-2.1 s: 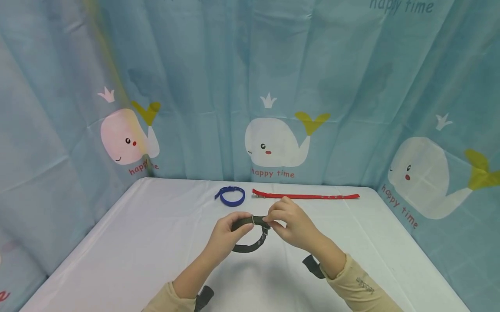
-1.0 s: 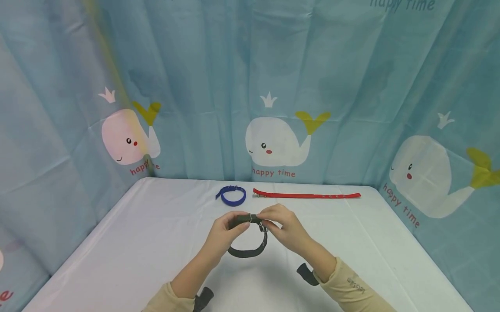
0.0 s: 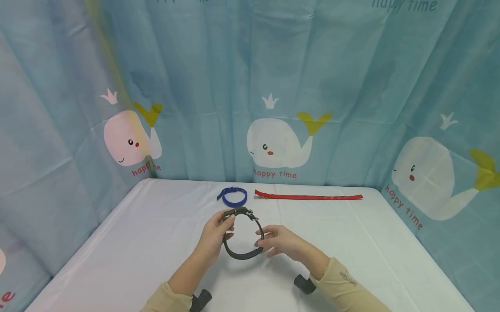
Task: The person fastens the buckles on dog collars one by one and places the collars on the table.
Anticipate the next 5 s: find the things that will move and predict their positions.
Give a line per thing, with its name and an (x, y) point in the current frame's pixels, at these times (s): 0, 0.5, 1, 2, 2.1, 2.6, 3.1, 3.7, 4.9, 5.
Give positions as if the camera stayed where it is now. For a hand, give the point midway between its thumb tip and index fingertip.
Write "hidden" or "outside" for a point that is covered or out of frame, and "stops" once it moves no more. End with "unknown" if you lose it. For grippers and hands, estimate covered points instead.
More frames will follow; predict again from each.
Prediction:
dark green dog collar: (243, 233) (239, 232) (236, 228) (234, 224) stops
left hand: (229, 216) (222, 219) (215, 223) (213, 224) (213, 225) (211, 225) (207, 226) (226, 212) (247, 201) (248, 200)
right hand: (251, 241) (249, 246) (247, 237) (246, 229) (246, 228) (247, 228) (257, 227) (304, 215) (349, 206) (352, 205)

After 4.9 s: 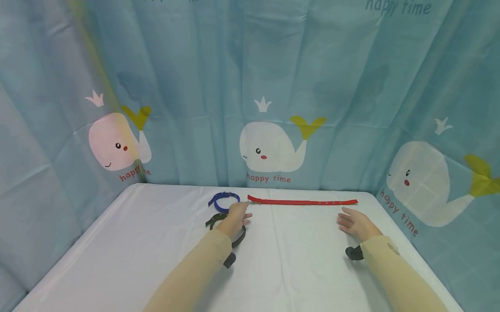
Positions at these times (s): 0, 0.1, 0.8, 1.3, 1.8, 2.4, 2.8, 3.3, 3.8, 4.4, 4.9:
red dog collar: (302, 203) (302, 203) (302, 203) (304, 202) (306, 203) (306, 209) (301, 211) (293, 218) (286, 221) (280, 221) (275, 228)
left hand: (240, 206) (241, 205) (244, 201) (246, 201) (249, 200) (253, 196) (244, 198) (233, 206) (221, 202) (207, 202) (207, 203)
right hand: (344, 211) (347, 210) (358, 205) (357, 200) (356, 193) (348, 195) (347, 192) (343, 193) (339, 196) (336, 198) (329, 199)

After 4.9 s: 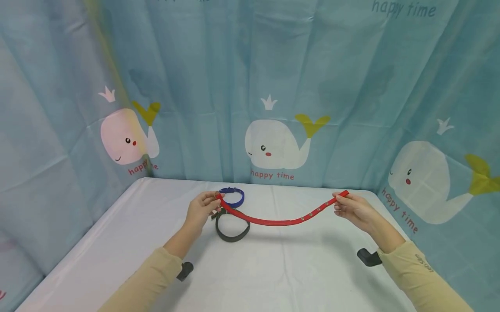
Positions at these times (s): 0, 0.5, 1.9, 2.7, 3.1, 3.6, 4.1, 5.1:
red dog collar: (280, 223) (277, 225) (267, 234) (264, 233) (265, 230) (265, 224) stops
left hand: (214, 198) (213, 197) (223, 197) (236, 201) (241, 203) (248, 205) (250, 206) (248, 203)
right hand: (332, 197) (326, 194) (292, 198) (271, 205) (266, 208) (262, 210) (260, 211) (265, 213)

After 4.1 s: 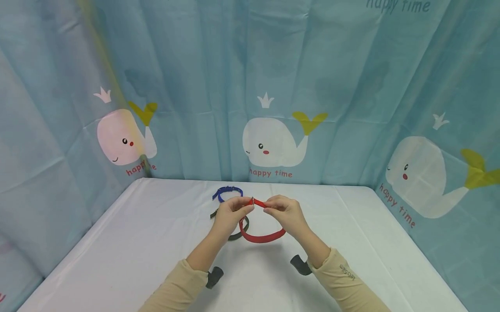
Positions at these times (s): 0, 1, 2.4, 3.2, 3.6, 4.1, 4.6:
red dog collar: (263, 222) (260, 220) (256, 231) (258, 232) (257, 233) stops
left hand: (248, 205) (246, 201) (261, 217) (264, 224) stops
right hand: (258, 209) (263, 211) (255, 205) (253, 206) (255, 199) (256, 201) (259, 203)

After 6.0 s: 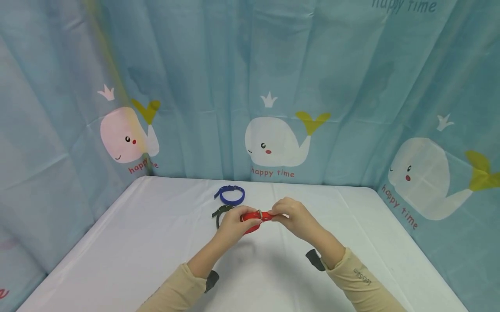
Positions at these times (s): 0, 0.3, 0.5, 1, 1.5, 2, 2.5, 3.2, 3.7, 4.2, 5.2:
red dog collar: (252, 222) (251, 223) (250, 224) (246, 228) (246, 231) (249, 231) stops
left hand: (254, 219) (254, 218) (254, 219) (251, 218) (253, 220) (254, 219) (252, 217) (257, 220) (259, 222) (262, 226) (252, 224)
right hand: (266, 219) (263, 221) (262, 220) (262, 218) (263, 222) (262, 220) (261, 220) (256, 212) (252, 218) (255, 202) (261, 204)

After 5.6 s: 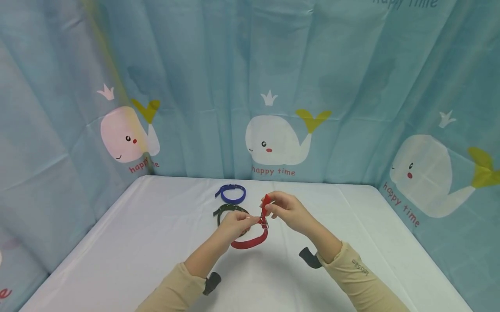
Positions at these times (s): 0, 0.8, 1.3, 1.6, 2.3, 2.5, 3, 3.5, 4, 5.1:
left hand: (253, 225) (251, 227) (249, 221) (249, 217) (243, 214) (242, 214) (243, 217) (244, 218) (245, 219) (234, 212)
right hand: (258, 207) (253, 215) (259, 210) (261, 205) (257, 207) (254, 211) (254, 218) (254, 220) stops

